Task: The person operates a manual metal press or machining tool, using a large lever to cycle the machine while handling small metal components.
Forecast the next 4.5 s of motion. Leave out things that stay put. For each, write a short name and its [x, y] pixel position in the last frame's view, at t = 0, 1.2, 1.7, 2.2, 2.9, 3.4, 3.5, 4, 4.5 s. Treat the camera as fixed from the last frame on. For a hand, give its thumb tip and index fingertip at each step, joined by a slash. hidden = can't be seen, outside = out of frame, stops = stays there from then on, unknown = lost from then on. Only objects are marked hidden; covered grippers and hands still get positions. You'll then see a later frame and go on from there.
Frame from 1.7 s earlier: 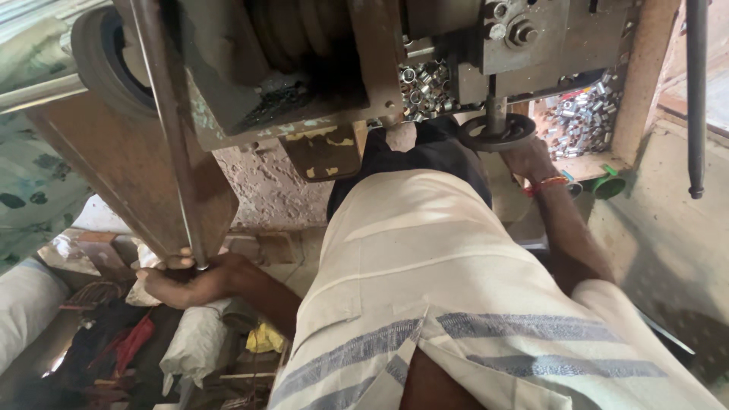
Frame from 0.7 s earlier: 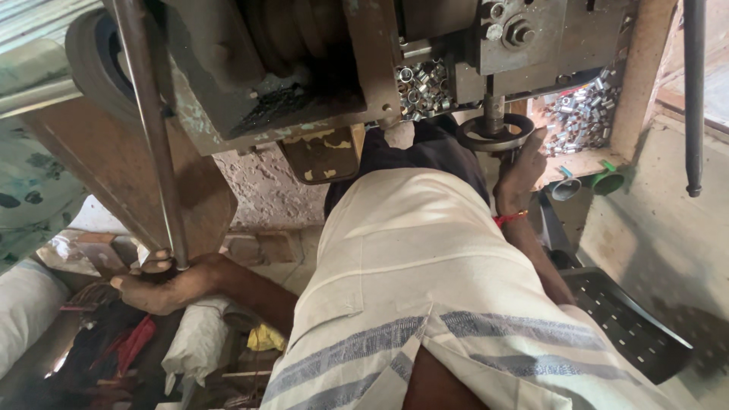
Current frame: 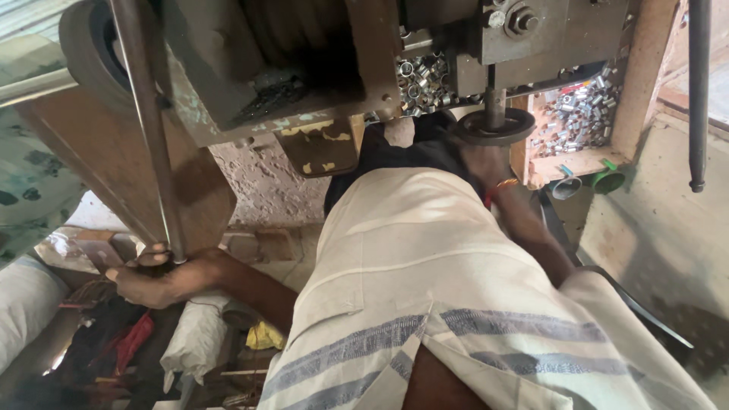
left hand: [132, 269]/[113, 275] [127, 266]/[120, 261] [130, 264]/[105, 266] [133, 288]/[117, 260] [136, 281]/[142, 262] [144, 259]/[107, 273] [145, 259]/[107, 274] [113, 283]/[103, 256] [145, 257]/[111, 274]
right hand: [465, 135]/[463, 124] [467, 148]/[465, 145] [541, 137]/[517, 143] [521, 131]/[502, 145] [484, 130]/[482, 123] [503, 139]/[496, 132] [477, 142]/[477, 128] [544, 127]/[510, 127] [503, 134]/[488, 146]

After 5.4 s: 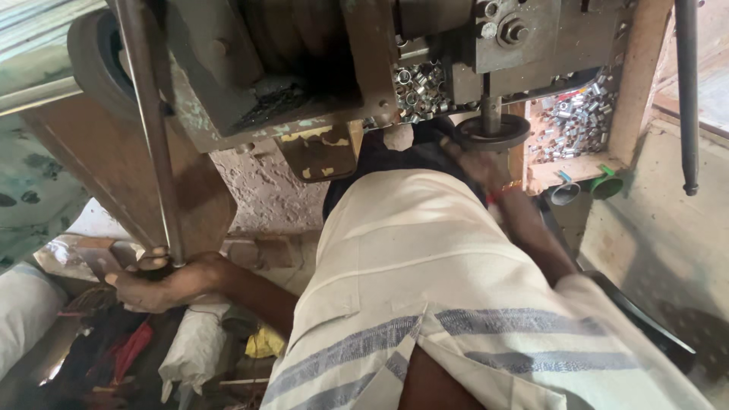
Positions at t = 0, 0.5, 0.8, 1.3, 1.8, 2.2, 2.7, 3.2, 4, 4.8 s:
left hand: [132, 269]/[104, 273] [125, 277]/[112, 269] [131, 276]/[124, 271] [146, 267]/[122, 272] [148, 266]/[119, 282] [150, 254]/[117, 275] [138, 266]/[108, 274] [138, 269]/[110, 277] [130, 288]/[145, 272] [127, 288]/[143, 272]
right hand: [460, 153]/[456, 141] [467, 151]/[462, 150] [543, 132]/[507, 133] [523, 141]/[500, 145] [476, 164]/[471, 161] [462, 153]/[460, 143] [474, 151]/[463, 150] [539, 132]/[530, 135] [474, 154]/[468, 168] [470, 154]/[467, 146]

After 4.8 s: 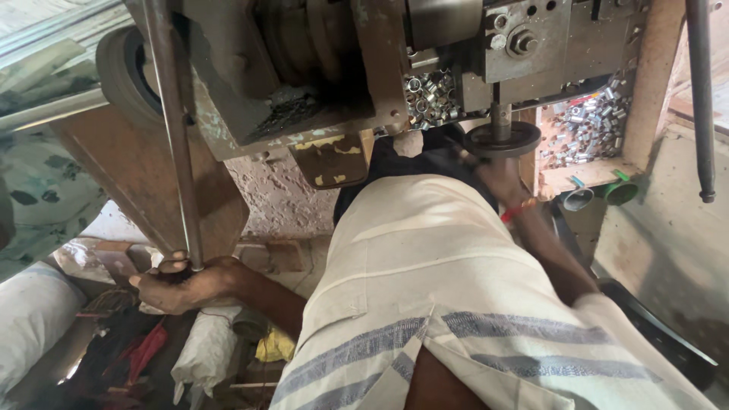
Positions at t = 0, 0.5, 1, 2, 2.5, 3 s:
long steel lever: [177, 136] [181, 134] [184, 136] [190, 141] [189, 138] [178, 128]
left hand: [146, 289]/[161, 274] [158, 271]/[140, 274] [167, 267]/[140, 280] [173, 274]/[174, 271] [184, 256]/[154, 281] [167, 261]/[137, 276]
right hand: [480, 155]/[477, 147] [536, 146]/[538, 139] [543, 137]/[519, 157] [465, 153]/[466, 145] [471, 149]/[471, 142] [483, 156]/[482, 150]

